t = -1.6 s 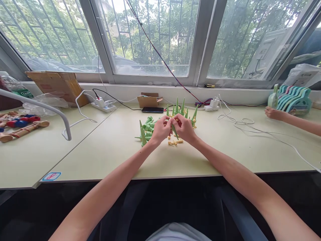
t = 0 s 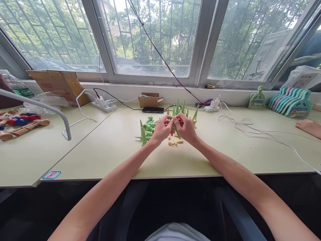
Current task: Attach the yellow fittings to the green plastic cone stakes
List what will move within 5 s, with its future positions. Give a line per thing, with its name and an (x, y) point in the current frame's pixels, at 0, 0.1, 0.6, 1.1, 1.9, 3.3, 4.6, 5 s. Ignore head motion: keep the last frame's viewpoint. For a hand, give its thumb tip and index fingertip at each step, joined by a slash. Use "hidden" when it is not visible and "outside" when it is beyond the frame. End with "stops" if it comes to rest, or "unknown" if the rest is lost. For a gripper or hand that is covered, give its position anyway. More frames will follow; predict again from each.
left hand: (177, 119)/(175, 121) (177, 119)/(175, 121) (176, 120)/(175, 121) (177, 121)/(175, 121) (177, 121)/(175, 121) (177, 118)/(172, 121) (173, 114)/(171, 121) (174, 116)/(171, 121)

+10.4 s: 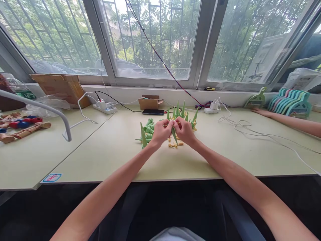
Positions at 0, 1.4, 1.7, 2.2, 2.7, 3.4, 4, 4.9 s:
left hand: (175, 121)/(173, 128) (171, 119)/(172, 129) (171, 119)/(171, 129) (170, 119)/(171, 129) (170, 118)/(170, 129) (169, 118)/(169, 129) (169, 119)/(170, 129) (171, 121)/(170, 130)
right hand: (174, 122)/(176, 127) (172, 123)/(175, 128) (171, 124)/(175, 128) (170, 123)/(176, 128) (170, 123)/(174, 128) (167, 126)/(172, 126) stops

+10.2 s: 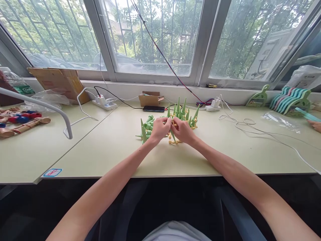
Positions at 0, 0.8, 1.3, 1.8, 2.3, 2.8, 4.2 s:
green plastic cone stake: (173, 134) (171, 132) (171, 132) (170, 129) (170, 131) (170, 127) (171, 128)

